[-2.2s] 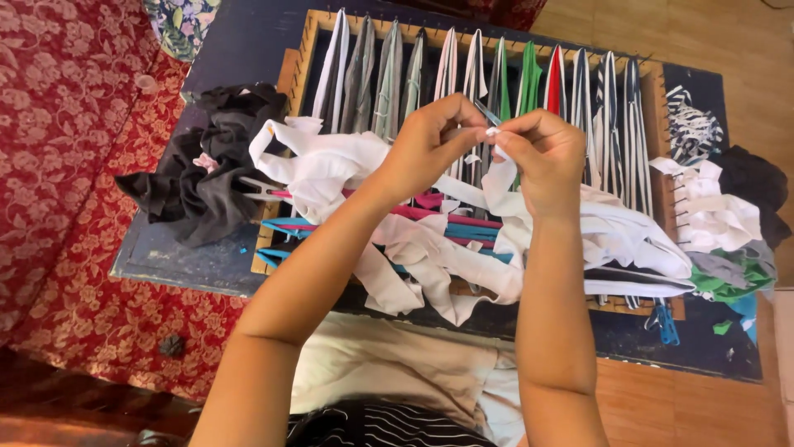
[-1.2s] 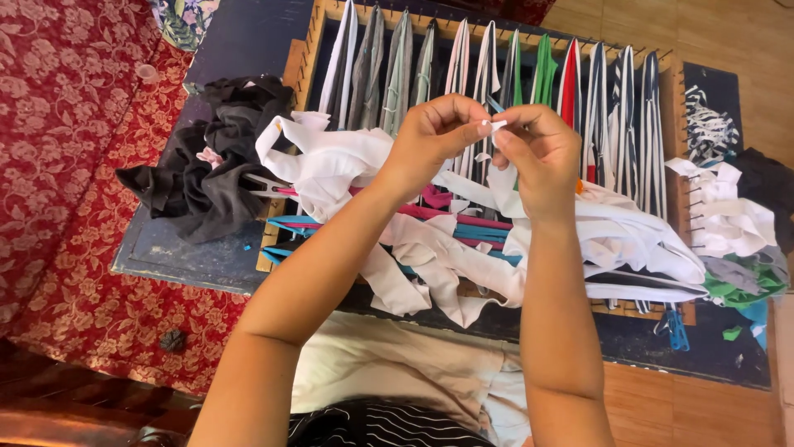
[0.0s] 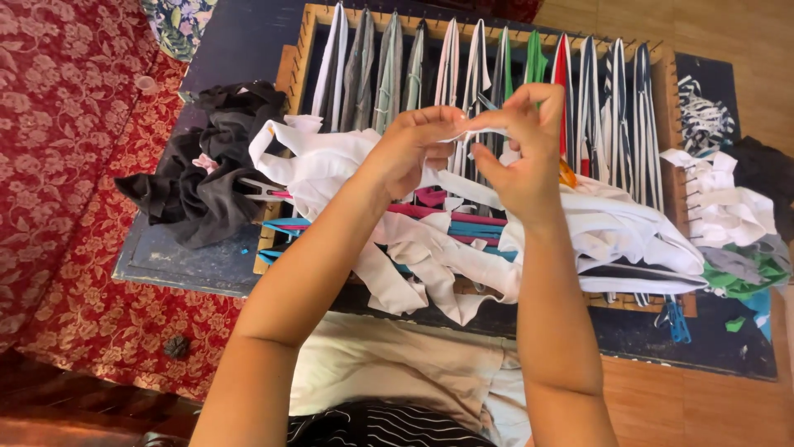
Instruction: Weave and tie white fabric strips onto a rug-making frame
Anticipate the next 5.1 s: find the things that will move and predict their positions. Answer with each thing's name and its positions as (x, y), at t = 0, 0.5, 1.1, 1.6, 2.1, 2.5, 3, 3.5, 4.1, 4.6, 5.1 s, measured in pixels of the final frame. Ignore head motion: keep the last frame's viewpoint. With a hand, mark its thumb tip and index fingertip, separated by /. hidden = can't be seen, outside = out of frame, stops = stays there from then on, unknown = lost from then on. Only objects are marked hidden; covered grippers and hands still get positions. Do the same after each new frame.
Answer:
long white fabric strip: (481, 133) (465, 135) (489, 150) (467, 138) (483, 152) (483, 166) (481, 146) (470, 146) (500, 141) (455, 137) (452, 143)
left hand: (456, 128)/(459, 121) (455, 120)/(459, 121) (475, 139)/(476, 138) (452, 121)/(453, 116) (473, 146)/(470, 144) (471, 151)/(474, 142) (461, 136)/(459, 133) (462, 143)/(455, 140) (467, 131)/(469, 128) (452, 124)/(458, 129) (458, 127)/(459, 132)
right hand: (473, 149)/(467, 126) (453, 139)/(452, 146) (491, 133)/(494, 124) (465, 150)/(471, 144) (484, 135)/(488, 130) (472, 144)/(481, 138) (470, 138)/(473, 124) (470, 129)/(472, 132) (479, 133)/(483, 130) (473, 127)/(472, 126) (476, 134)/(471, 134)

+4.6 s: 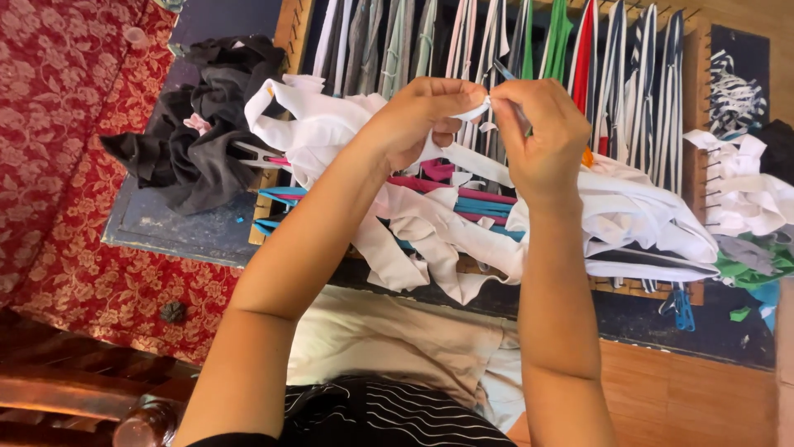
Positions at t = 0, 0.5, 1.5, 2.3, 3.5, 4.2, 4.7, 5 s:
long white fabric strip: (476, 110) (472, 117) (483, 117) (480, 129) (495, 127) (504, 124) (474, 110) (473, 92)
orange-handled scissors: (506, 73) (506, 73) (506, 73) (506, 73) (506, 73) (506, 73) (545, 118) (550, 102)
left hand: (474, 96)/(479, 102) (479, 100)/(480, 106) (478, 101)/(475, 94) (476, 108)/(460, 106) (470, 136)/(464, 142) (464, 132)/(461, 132) (452, 94)/(453, 80) (449, 63)/(448, 58)
right hand: (497, 100)/(497, 98) (500, 108)/(495, 107) (499, 118)/(498, 115) (485, 133)/(476, 131) (473, 151)/(484, 113) (543, 109)/(542, 87) (563, 156)/(573, 136) (575, 147)/(583, 109)

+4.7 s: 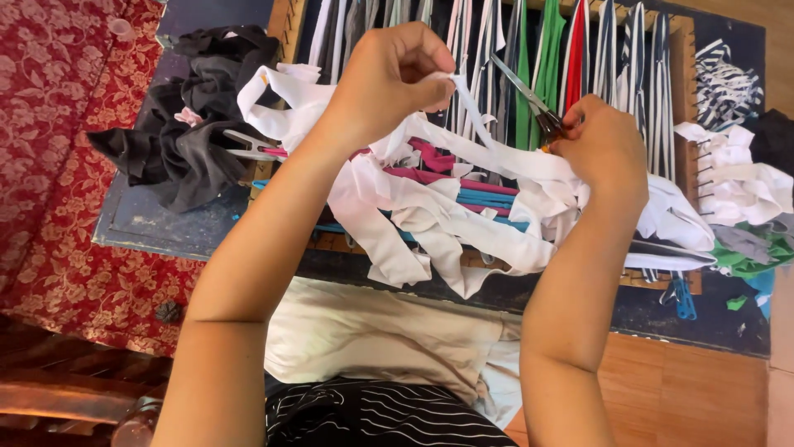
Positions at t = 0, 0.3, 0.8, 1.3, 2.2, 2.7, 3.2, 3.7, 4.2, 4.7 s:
long white fabric strip: (469, 104) (468, 86) (467, 72) (457, 91) (449, 78) (485, 90) (497, 91) (491, 94) (457, 54) (445, 69)
orange-handled scissors: (541, 112) (544, 95) (521, 81) (489, 86) (508, 100) (544, 81) (538, 73) (538, 71) (516, 92) (469, 92)
left hand: (447, 88)/(447, 74) (443, 57)/(442, 51) (440, 45)/(438, 37) (450, 57)/(442, 51) (425, 48)/(419, 47) (462, 105)/(495, 72) (475, 128)/(521, 59) (473, 118)/(508, 66) (430, 49)/(432, 28) (429, 54)/(430, 36)
right hand: (558, 150)/(568, 129) (571, 140)/(578, 101) (530, 136)/(538, 67) (490, 164)/(506, 91) (511, 152)/(517, 98) (513, 127)/(538, 63) (501, 121)/(545, 53) (502, 116)/(549, 50) (484, 141)/(509, 61) (459, 162)/(477, 91)

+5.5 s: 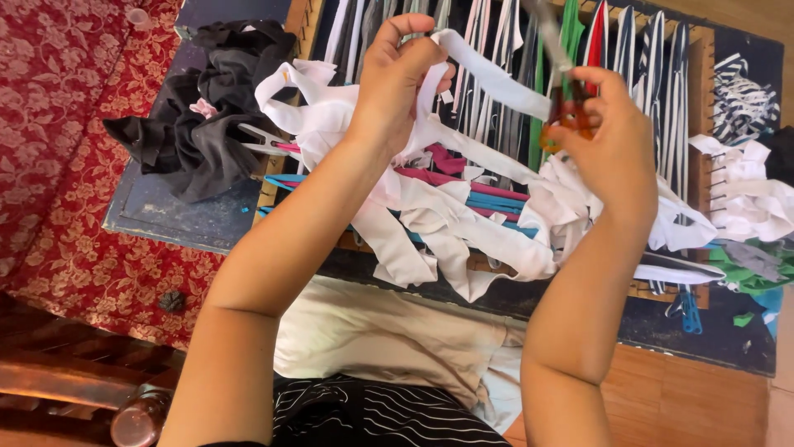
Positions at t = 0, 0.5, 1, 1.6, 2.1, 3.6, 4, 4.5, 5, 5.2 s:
long white fabric strip: (466, 55) (479, 74) (553, 128) (549, 128) (546, 84) (503, 96) (540, 109) (519, 105) (561, 130) (491, 129)
orange-handled scissors: (562, 75) (572, 99) stops
left hand: (436, 54)/(428, 24) (453, 55)/(445, 21) (534, 117)/(557, 89) (462, 84)/(466, 90) (440, 75)/(426, 83) (469, 74)/(472, 70) (472, 76)/(466, 55) (512, 89)/(496, 76) (429, 133)/(453, 102) (441, 100)/(448, 98)
right hand: (550, 135)/(575, 71) (591, 132)/(588, 103) (539, 130)/(530, 87) (666, 78)/(679, 65) (653, 98)/(651, 106) (550, 125)/(545, 110) (614, 149)/(624, 127) (523, 119)/(522, 73) (580, 124)/(574, 125) (529, 141)/(530, 119)

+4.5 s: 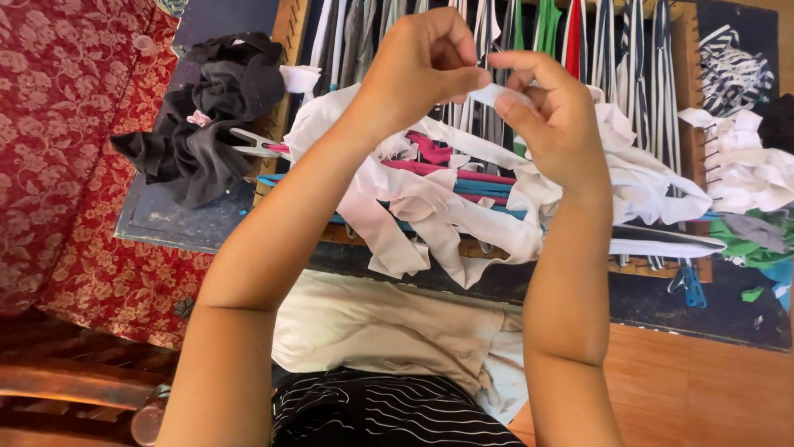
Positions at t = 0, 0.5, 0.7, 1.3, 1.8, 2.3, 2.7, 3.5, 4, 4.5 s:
long white fabric strip: (493, 94) (545, 117) (474, 122) (436, 72) (474, 74) (508, 96) (532, 46) (504, 59) (527, 64) (479, 112)
left hand: (484, 79)/(466, 68) (416, 132)/(436, 99) (422, 98)/(430, 96) (349, 19)/(359, 19) (401, 55)/(409, 43) (482, 121)/(484, 117) (338, 41)/(324, 62) (339, 65)/(341, 82) (328, 63)/(327, 79) (360, 101)/(355, 76)
right hand: (497, 108)/(493, 63) (564, 109)/(558, 111) (512, 130)/(511, 109) (531, 152)/(528, 148) (528, 78)/(519, 100) (536, 75)/(526, 89) (773, 81)/(738, 66) (676, 59)/(672, 62) (767, 68)/(751, 90) (597, 95)/(599, 91)

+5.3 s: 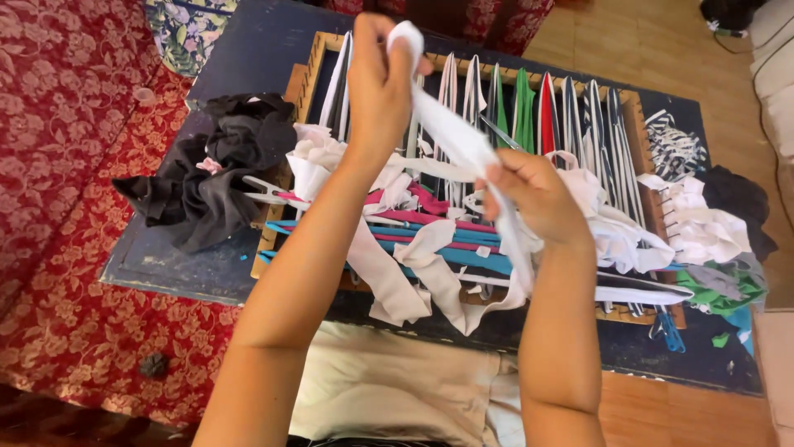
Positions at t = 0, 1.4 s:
long white fabric strip: (453, 130) (491, 131)
left hand: (399, 44)/(400, 35) (445, 126)/(446, 131)
right hand: (489, 173)/(479, 180) (549, 138)/(540, 141)

